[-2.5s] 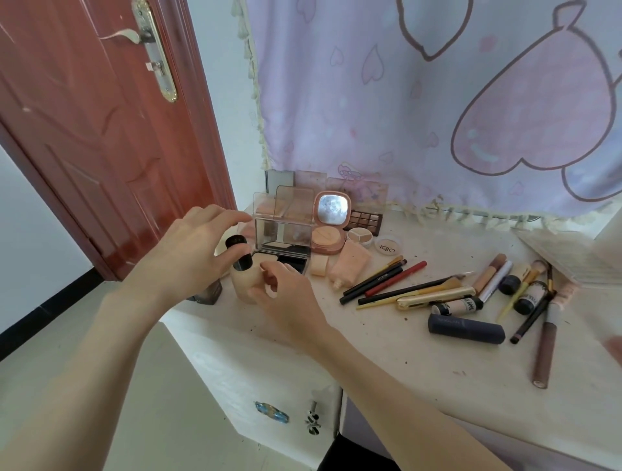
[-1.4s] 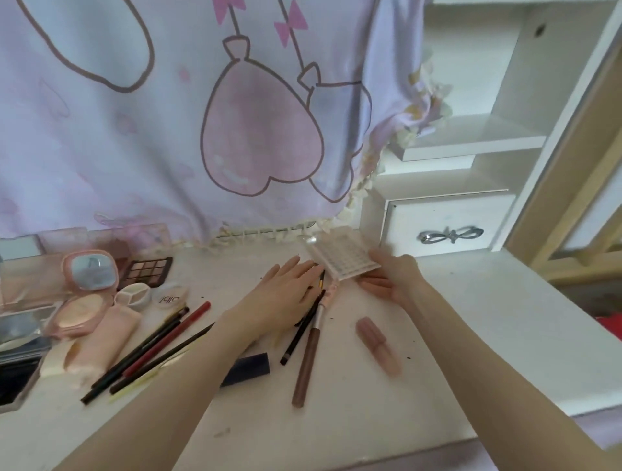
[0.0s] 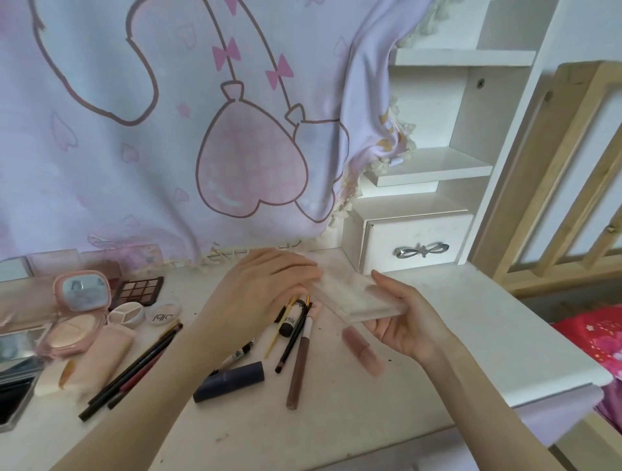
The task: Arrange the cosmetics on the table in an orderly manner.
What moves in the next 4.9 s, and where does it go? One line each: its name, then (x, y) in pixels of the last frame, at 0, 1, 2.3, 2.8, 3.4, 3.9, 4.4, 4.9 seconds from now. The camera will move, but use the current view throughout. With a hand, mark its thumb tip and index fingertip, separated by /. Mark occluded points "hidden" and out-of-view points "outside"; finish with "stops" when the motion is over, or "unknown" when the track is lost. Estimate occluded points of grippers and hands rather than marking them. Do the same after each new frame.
clear false eyelash case: (352, 294) (349, 264) (340, 260) (351, 261) (338, 259) (313, 269) (322, 278) (343, 297)
left hand: (306, 281)/(320, 267) (334, 284)/(351, 272) (314, 253)/(323, 248) (334, 278)/(343, 278) (308, 254)/(320, 250) (296, 241)/(291, 243) (290, 293)/(271, 260) (326, 299)/(317, 282)
right hand: (372, 269)/(349, 278) (338, 277)/(341, 248) (331, 259)/(339, 247) (335, 275)/(343, 239) (348, 266)/(362, 244) (340, 283)/(335, 267) (343, 294)/(346, 264) (352, 276)/(334, 262)

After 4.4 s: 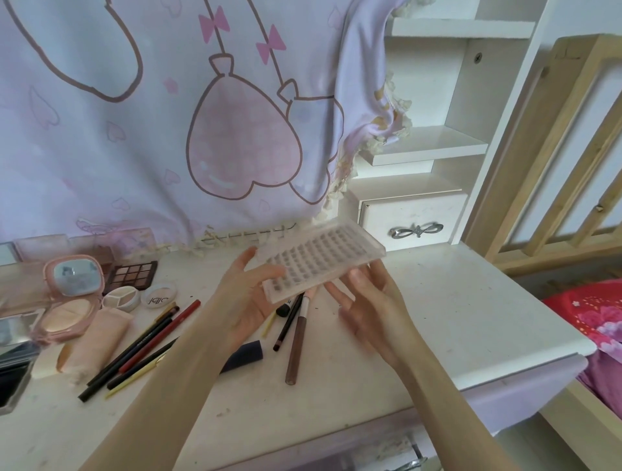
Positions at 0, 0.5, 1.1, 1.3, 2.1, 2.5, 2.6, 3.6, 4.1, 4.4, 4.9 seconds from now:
clear false eyelash case: (319, 257) (340, 276) (357, 269) (373, 266) (397, 272) (416, 287) (415, 285) (421, 283) stops
pink lip gloss tube: (354, 326) (354, 326) (354, 326) (354, 326) (354, 326) (354, 326) (354, 326) (354, 326) (362, 306) (353, 294) (353, 302)
left hand: (287, 273)/(266, 241) (323, 277)/(314, 262) (369, 279)/(368, 243) (383, 274)/(392, 244) (383, 201)/(391, 201) (404, 205)/(412, 208) (410, 205)/(416, 208) (383, 235)/(393, 213) (340, 293)/(352, 274) (341, 299)/(349, 286) (310, 300)/(306, 277)
right hand: (339, 272)/(343, 243) (349, 253)/(330, 242) (364, 253)/(348, 239) (388, 248)/(366, 240) (447, 260)/(425, 253) (442, 286)/(473, 272) (428, 294)/(469, 268) (416, 291)/(422, 279) (359, 312)/(368, 311) (363, 281)/(359, 300) (361, 273)/(347, 301)

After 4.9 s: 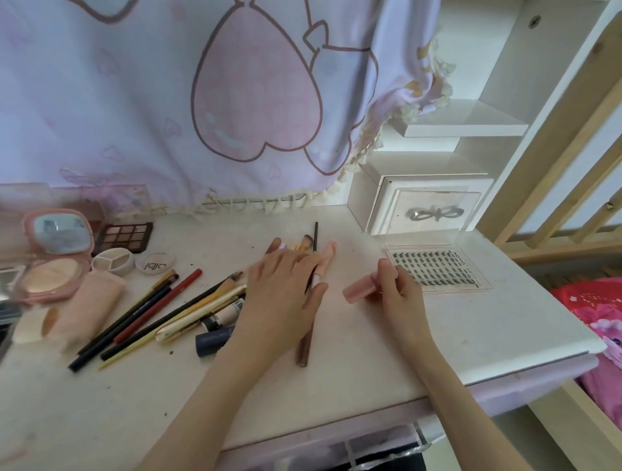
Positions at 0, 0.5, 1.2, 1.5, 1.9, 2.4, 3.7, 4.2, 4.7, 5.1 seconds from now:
pink lip gloss tube: (367, 286) (285, 317) (310, 264) (319, 244) (311, 245) (300, 250) (299, 256) (298, 259) (295, 262) (304, 251)
navy lipstick: (216, 341) (216, 341) (294, 264) (266, 247) stops
gold mascara tube: (199, 314) (210, 305) (288, 242) (271, 243) stops
bunch of makeup pencils and brushes: (158, 317) (156, 317) (239, 259) (237, 240) (231, 237) stops
left hand: (325, 281)/(320, 255) (227, 301)/(198, 267) (268, 242)/(262, 235) (269, 228)/(275, 226) (305, 263)/(300, 239) (285, 237)/(288, 257) (300, 254)/(289, 255) (300, 261)/(290, 256) (303, 274)/(290, 260) (297, 253)/(279, 280)
right hand: (381, 256)/(360, 283) (296, 276)/(288, 293) (313, 221)/(315, 232) (333, 205)/(330, 235) (328, 230)/(325, 247) (308, 235)/(302, 251) (312, 240)/(310, 249) (309, 242)/(302, 254) (307, 243)/(299, 248) (305, 244)/(307, 239)

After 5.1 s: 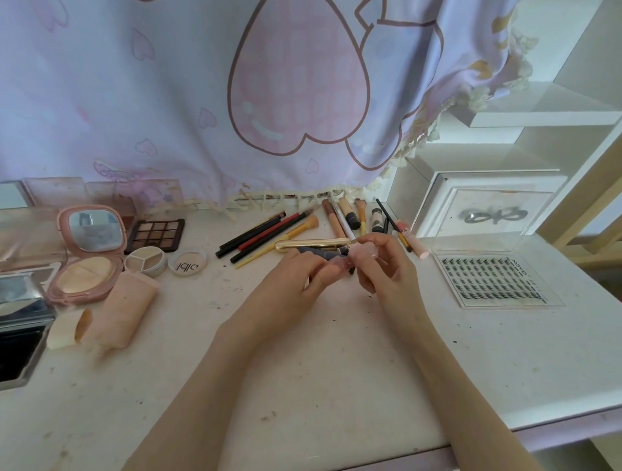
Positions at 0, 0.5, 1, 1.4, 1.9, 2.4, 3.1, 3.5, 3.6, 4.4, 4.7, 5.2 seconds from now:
pink lip gloss tube: (352, 257) (348, 260) (347, 261) (348, 260) (345, 261) (345, 261) (345, 260) (335, 245) (325, 233) (241, 202) (206, 205) (201, 204)
left hand: (344, 259)/(324, 289) (340, 271)/(343, 278) (341, 274)/(342, 274) (344, 274)/(341, 277) (342, 276)/(336, 278) (342, 276)/(334, 279) (341, 273)/(334, 277) (332, 259)/(333, 260) (322, 249)/(327, 245) (232, 288)/(238, 284) (229, 290)/(230, 278) (229, 293)/(231, 283)
right hand: (353, 249)/(354, 243) (357, 250)/(354, 232) (360, 250)/(354, 234) (360, 247)/(356, 233) (360, 248)/(353, 234) (360, 246)/(355, 236) (364, 243)/(355, 231) (353, 243)/(362, 222) (348, 252)/(347, 230) (237, 223)/(232, 215) (200, 223)/(202, 211) (253, 204)/(247, 202)

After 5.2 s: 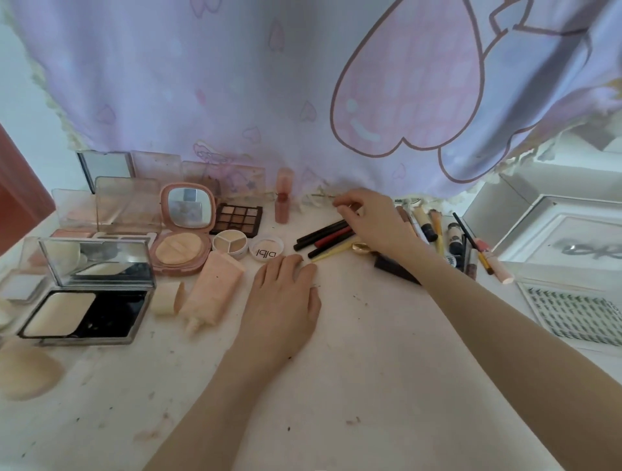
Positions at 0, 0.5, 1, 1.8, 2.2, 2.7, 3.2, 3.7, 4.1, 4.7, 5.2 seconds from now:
navy lipstick: (397, 268) (397, 266) (425, 262) (396, 235) (411, 234) (413, 230) (342, 208) (319, 204) stops
navy lipstick cap: hidden hidden hidden (389, 234) (383, 223) (332, 230) (313, 217) (304, 209) (305, 205) (310, 213) (310, 213)
gold mascara tube: (407, 255) (407, 255) (407, 255) (407, 255) (407, 255) (407, 255) (407, 255) (407, 255) (407, 255) (450, 263) (424, 242)
bunch of makeup pencils and brushes: (330, 240) (346, 233) (385, 235) (423, 246) stops
left hand: (310, 288)/(307, 278) (331, 272)/(327, 258) (371, 250)/(369, 235) (388, 238)/(382, 223) (369, 223)/(370, 215) (321, 236)/(321, 223) (315, 222)/(299, 214) (304, 219)/(299, 221) (310, 230)/(307, 222) (368, 262)/(369, 235) (381, 250)/(384, 211)
right hand: (340, 203)/(331, 200) (407, 270)/(404, 251) (438, 273)/(434, 257) (409, 214)/(397, 235) (434, 218)/(415, 229) (405, 240)/(402, 227) (337, 215)/(336, 201) (320, 217)/(312, 198) (327, 216)/(332, 194) (434, 272)/(446, 273) (418, 238)/(412, 253)

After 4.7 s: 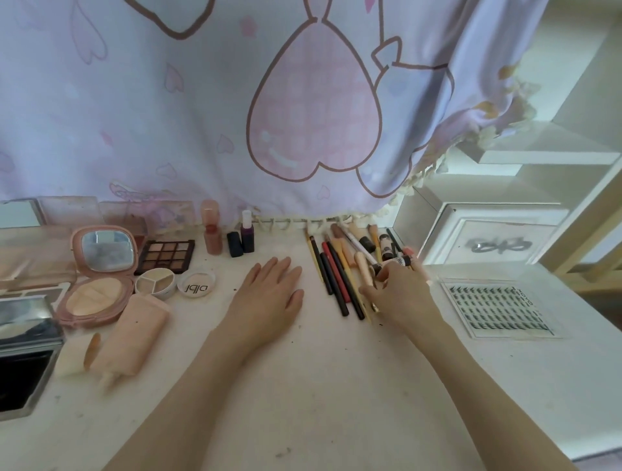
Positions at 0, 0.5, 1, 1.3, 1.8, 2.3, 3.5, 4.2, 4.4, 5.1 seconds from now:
gold mascara tube: (366, 275) (330, 260) (327, 257) (324, 261) (296, 280) (300, 267) (286, 282) (246, 318) (229, 314) (223, 287)
left hand: (300, 283)/(301, 255) (308, 270)/(305, 233) (294, 245)/(292, 279) (300, 254)/(299, 271) (267, 232)/(264, 276) (287, 246)/(292, 250) (282, 247)/(276, 251) (227, 226)/(237, 231) (210, 219)/(223, 225) (297, 256)/(300, 251)
right hand: (362, 283)/(375, 283) (338, 255)/(335, 270) (335, 239)/(324, 256) (338, 247)/(327, 258) (299, 290)/(299, 280) (299, 277)/(290, 286) (284, 292)/(279, 297) (232, 320)/(245, 313) (217, 315)/(233, 318) (326, 285)/(319, 274)

